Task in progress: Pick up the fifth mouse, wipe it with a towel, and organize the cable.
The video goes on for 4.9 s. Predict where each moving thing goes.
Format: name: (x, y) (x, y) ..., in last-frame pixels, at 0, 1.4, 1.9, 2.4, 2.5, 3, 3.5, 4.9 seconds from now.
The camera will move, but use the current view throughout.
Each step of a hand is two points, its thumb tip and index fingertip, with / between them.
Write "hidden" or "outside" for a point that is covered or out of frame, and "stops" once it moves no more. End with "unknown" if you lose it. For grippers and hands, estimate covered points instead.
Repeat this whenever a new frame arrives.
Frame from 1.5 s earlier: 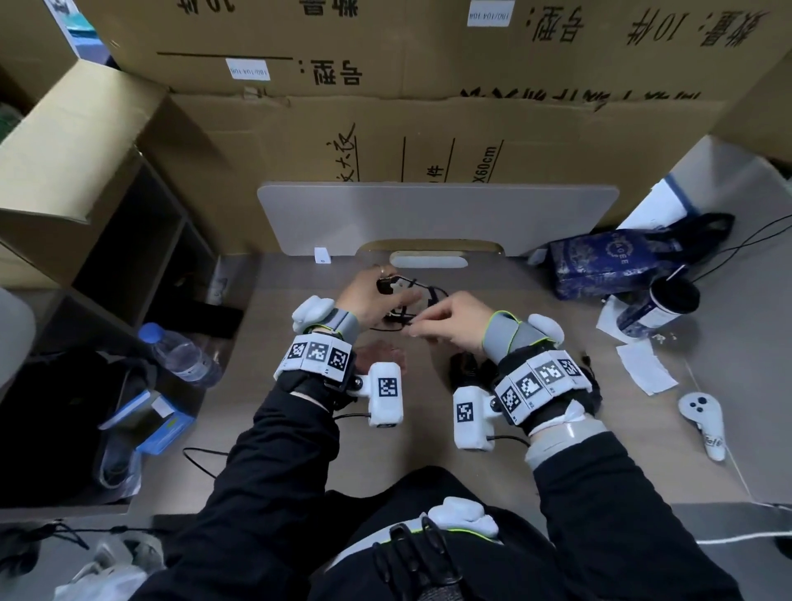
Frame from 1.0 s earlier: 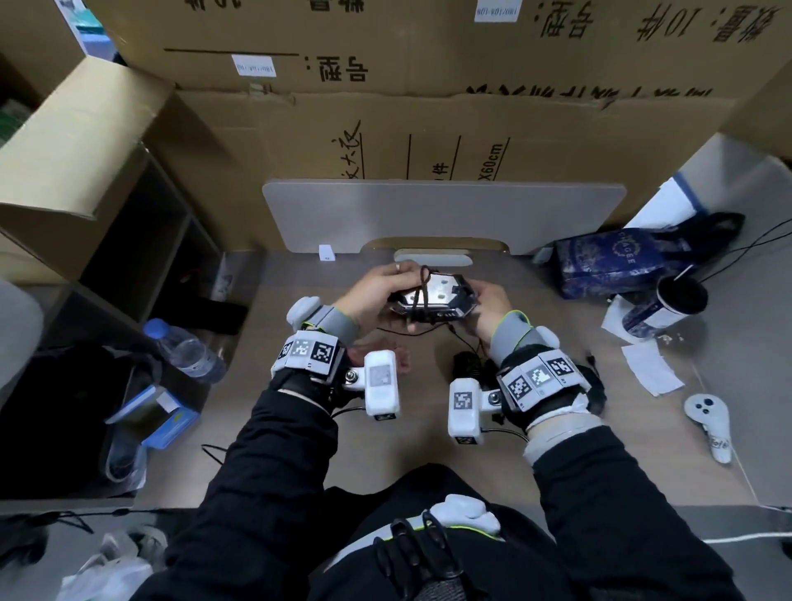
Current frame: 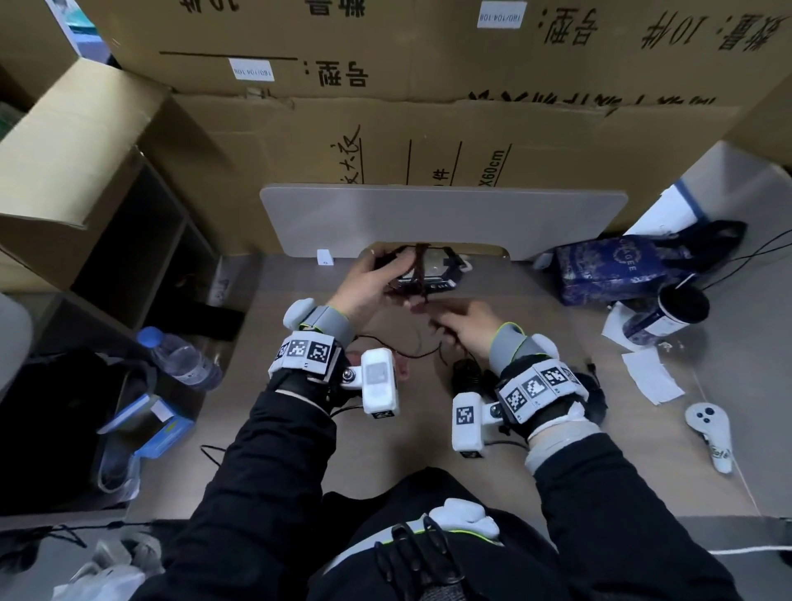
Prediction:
black and silver wired gaming mouse: (424, 270) (438, 308) (413, 281) (408, 275) (405, 275) (402, 274) (410, 271) (417, 322)
left hand: (412, 256)/(407, 256) (427, 285)/(427, 284) (408, 267)/(390, 256) (413, 273)/(395, 257) (411, 271)/(390, 256) (412, 280)/(389, 263) (418, 273)/(395, 261) (423, 341)/(425, 305)
right hand: (428, 309)/(421, 320) (455, 296)/(454, 300) (415, 312)/(416, 325) (413, 300)/(423, 309) (417, 298)/(426, 287) (418, 281)/(421, 277) (436, 270)/(435, 278) (432, 303)/(436, 291)

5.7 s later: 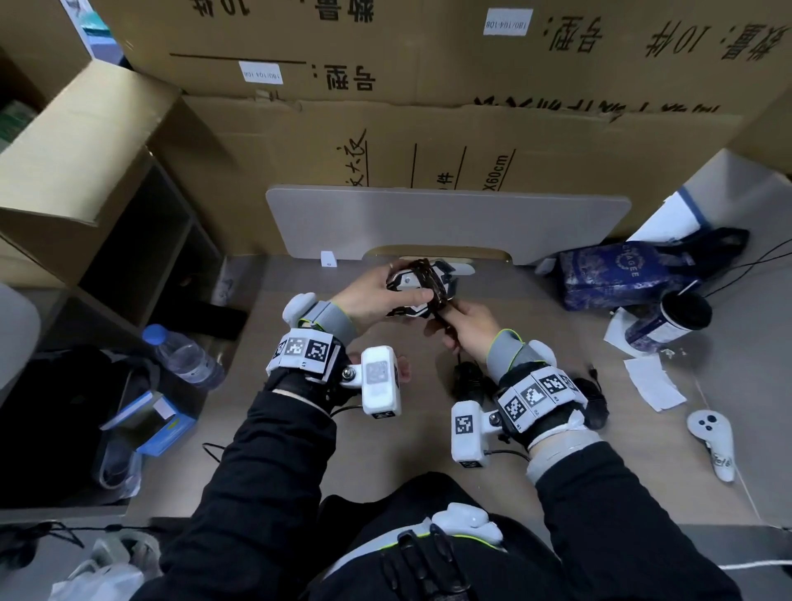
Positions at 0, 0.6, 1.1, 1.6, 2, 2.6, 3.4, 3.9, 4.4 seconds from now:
black and silver wired gaming mouse: (420, 286) (435, 326) (445, 354) (461, 366) (453, 368) (435, 370) (435, 371) (432, 378) (432, 379)
pink towel: (402, 367) (402, 367) (402, 367) (402, 367) (402, 367) (402, 367) (378, 350) (429, 321) (446, 349)
left hand: (428, 293)/(429, 273) (436, 338)/(441, 317) (443, 335)/(455, 355) (447, 352)/(463, 371) (426, 352)/(439, 376) (431, 380)/(436, 377) (399, 358)/(382, 367) (419, 349)/(419, 339) (439, 391)/(415, 389)
right hand: (438, 303)/(430, 313) (434, 296)/(450, 297) (468, 355)/(457, 326) (464, 364)/(469, 349) (448, 352)/(449, 357) (445, 375)/(445, 368) (445, 380)/(450, 370) (425, 346)/(429, 323) (442, 361)/(440, 351)

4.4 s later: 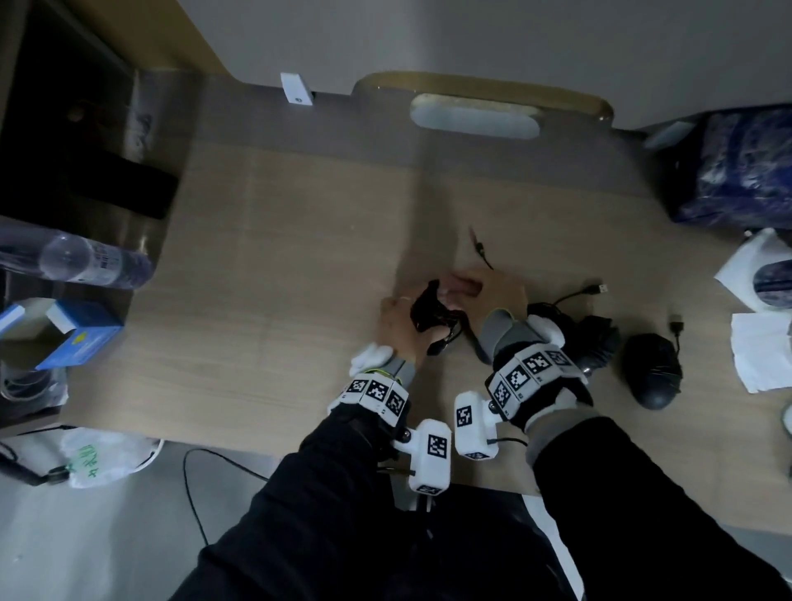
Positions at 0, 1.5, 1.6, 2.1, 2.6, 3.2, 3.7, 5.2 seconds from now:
black and silver wired gaming mouse: (433, 316) hidden (419, 306) (419, 306) (419, 306) (419, 306) (419, 306) hidden
pink towel: (459, 288) (547, 354) (585, 352) hidden hidden (649, 328) (460, 348) (259, 320)
black wired mouse: (651, 369) (651, 369) (651, 369) (652, 366) (616, 347) stops
left hand: (442, 330)/(410, 318) (513, 315)/(503, 283) (529, 312)/(513, 281) (592, 388)/(616, 328) (581, 375)/(574, 314) (599, 313)/(605, 303) (437, 303)/(436, 293) (203, 300)/(230, 303)
right hand: (454, 290)/(454, 271) (524, 354)/(536, 352) (566, 348)/(569, 342) (661, 379)/(670, 365) (621, 375)/(630, 350) (606, 316)/(600, 297) (455, 294)/(454, 291) (335, 262)/(340, 268)

